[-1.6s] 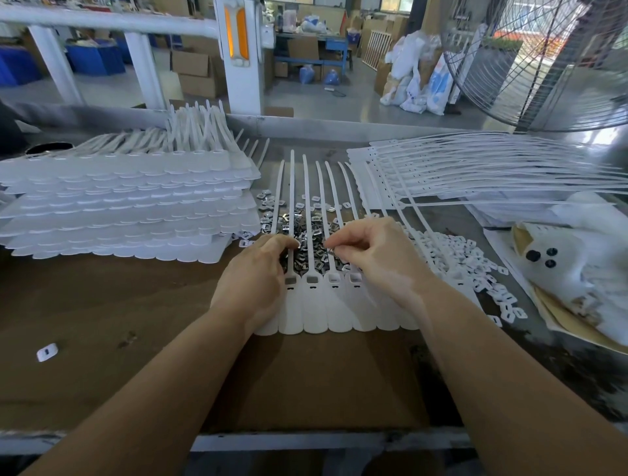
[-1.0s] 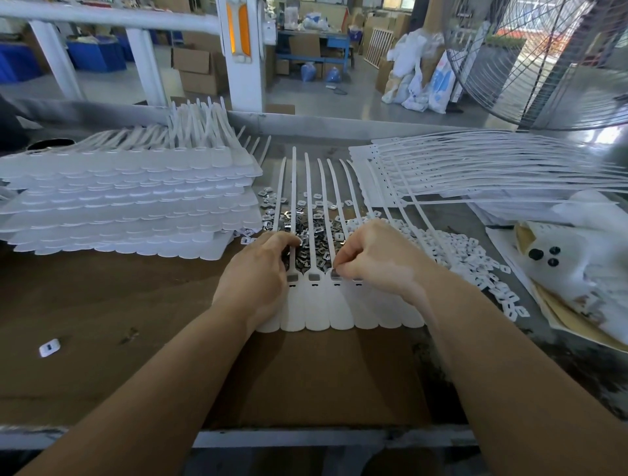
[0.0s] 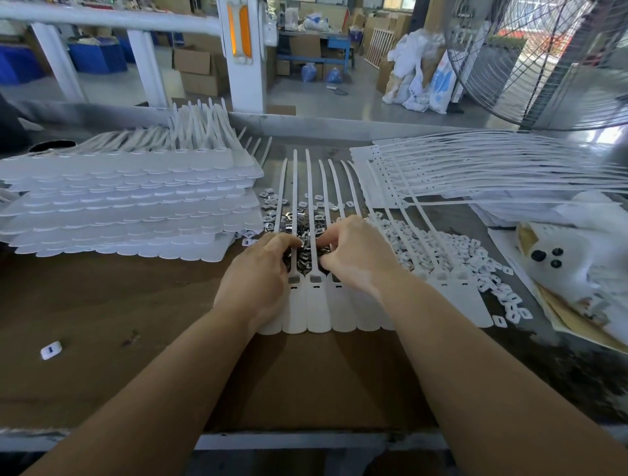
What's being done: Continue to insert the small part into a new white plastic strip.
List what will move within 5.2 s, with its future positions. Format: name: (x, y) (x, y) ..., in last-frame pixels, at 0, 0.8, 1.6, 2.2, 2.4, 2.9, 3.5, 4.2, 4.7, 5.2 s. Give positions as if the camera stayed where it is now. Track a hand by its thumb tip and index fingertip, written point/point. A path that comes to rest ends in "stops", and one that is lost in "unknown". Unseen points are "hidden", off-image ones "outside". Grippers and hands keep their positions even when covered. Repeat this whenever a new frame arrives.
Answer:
small metal insert: hidden (335, 233) (353, 253) (359, 268) (359, 272) stops
small metal insert: hidden hidden hidden hidden hidden hidden hidden (363, 246) (378, 265) (384, 271)
left hand: (275, 253)/(298, 229) (274, 250)/(298, 228) (331, 280)/(345, 276) (336, 284)/(342, 279) (335, 284)/(339, 275) (335, 283)/(337, 273) (333, 277)/(331, 269) (349, 255)/(327, 267) stops
right hand: (325, 253)/(314, 240) (340, 232)/(333, 229) (355, 251)/(348, 247) (360, 262)/(353, 264) (360, 268)/(353, 270) (356, 271)/(361, 263) (364, 251)/(352, 241) (366, 245)/(360, 241) (380, 259)/(378, 257) (391, 269)/(387, 271)

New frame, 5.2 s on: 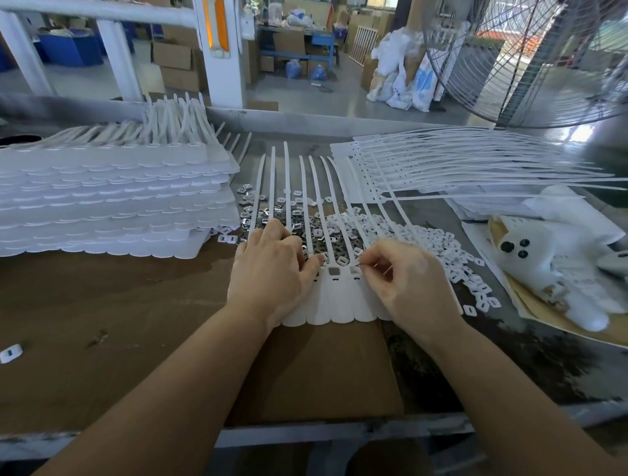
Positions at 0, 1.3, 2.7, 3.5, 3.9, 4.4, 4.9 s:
small metal insert: hidden hidden hidden hidden (357, 235) (375, 262) (374, 269)
left hand: (323, 250)/(300, 261) (323, 251)/(301, 260) (330, 255)/(301, 265) (335, 260)/(301, 271) stops
right hand: (365, 262)/(361, 264) (354, 269)/(348, 271) (379, 241)/(360, 240) (355, 238)/(347, 234) (360, 234)/(355, 234) (377, 261)/(372, 264) (370, 264)/(369, 265)

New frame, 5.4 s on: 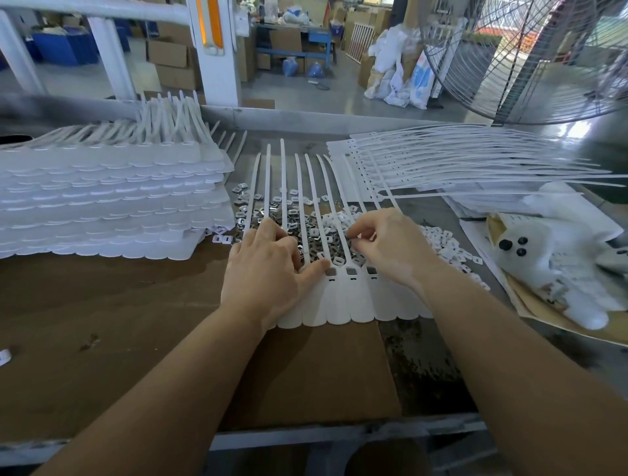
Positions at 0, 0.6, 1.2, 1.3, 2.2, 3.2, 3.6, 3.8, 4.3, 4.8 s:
small metal insert: hidden hidden hidden hidden (350, 228) (388, 256) (392, 264) stops
right hand: (354, 235)/(343, 231) (353, 229)/(349, 233) (342, 230)/(335, 232) (334, 241)/(328, 240) (355, 230)/(349, 226) (389, 255)/(389, 256) (395, 269)/(393, 267) (396, 266)/(393, 264) (390, 269)/(394, 264) (391, 265)/(394, 259)

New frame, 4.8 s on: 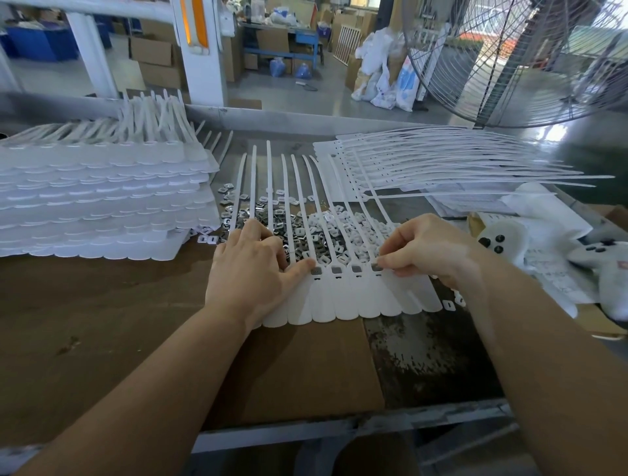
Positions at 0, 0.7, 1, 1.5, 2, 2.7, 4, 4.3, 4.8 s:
small metal insert: hidden hidden hidden hidden hidden (370, 234) (394, 263) (393, 266) hidden
left hand: (315, 260)/(283, 271) (316, 260)/(283, 272) (314, 261)/(283, 272) (315, 260)/(283, 271) (316, 261)/(283, 270) (315, 261)/(283, 271) (317, 261)/(284, 271) (315, 260)/(283, 271) (292, 238)/(284, 245)
right hand: (375, 263)/(378, 257) (367, 263)/(374, 259) (367, 256)/(369, 256) (326, 245)/(310, 236) (323, 241)/(313, 241) (371, 233)/(363, 226) (401, 263)/(400, 263) (407, 271)/(398, 267) (411, 270)/(398, 270)

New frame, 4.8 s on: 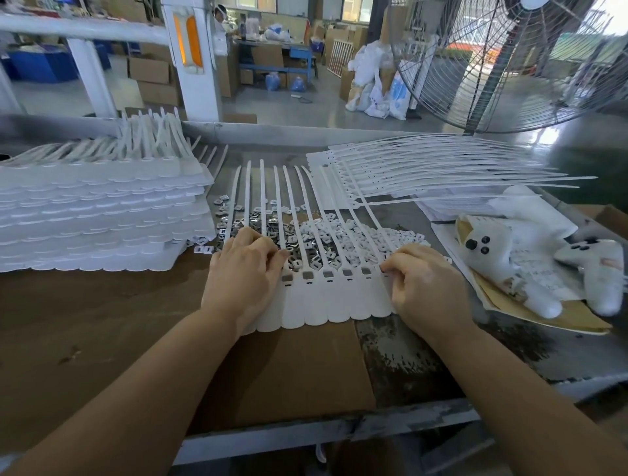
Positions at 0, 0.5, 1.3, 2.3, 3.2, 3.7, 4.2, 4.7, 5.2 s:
small metal insert: hidden hidden hidden (356, 241) (398, 266) stops
left hand: (285, 246)/(278, 252) (293, 242)/(289, 236) (290, 230)/(293, 232) (343, 255)/(344, 245) (344, 268)/(344, 256) (342, 266)/(343, 256) (292, 245)/(295, 237) (292, 248)/(296, 243) (302, 241)/(302, 236)
right hand: (401, 273)/(388, 273) (341, 252)/(329, 254) (337, 244)/(320, 246) (361, 248)/(355, 236) (403, 265)/(397, 267) (385, 252)/(385, 246) (332, 232)/(320, 224) (329, 227)/(316, 228) (303, 242)/(302, 240)

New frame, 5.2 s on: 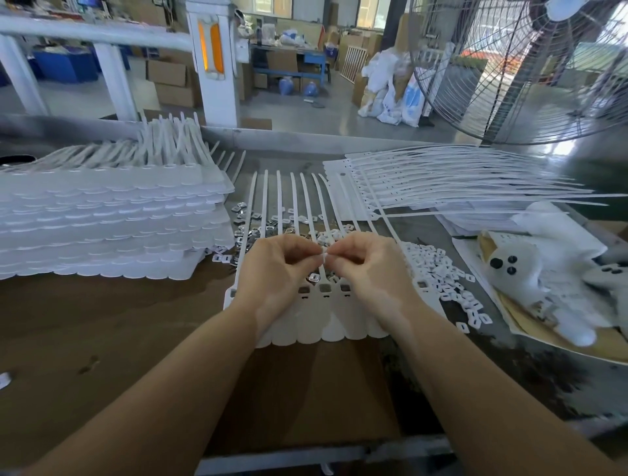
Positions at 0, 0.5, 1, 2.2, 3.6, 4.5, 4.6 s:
small white plastic cap: (324, 255) (268, 266) (237, 290) (239, 294) hidden hidden hidden
small white plastic cap: hidden hidden hidden hidden (287, 243) (263, 291) (262, 292)
left hand: (324, 255)/(324, 249) (266, 259)/(275, 263) (241, 283)/(244, 284) (247, 292)/(239, 284) (281, 243)/(293, 243) (263, 286)/(268, 288) (264, 286)/(267, 288)
right hand: (324, 256)/(324, 253) (336, 268)/(331, 270) (335, 271)/(332, 273) (339, 268)/(335, 269) (356, 267)/(345, 265) stops

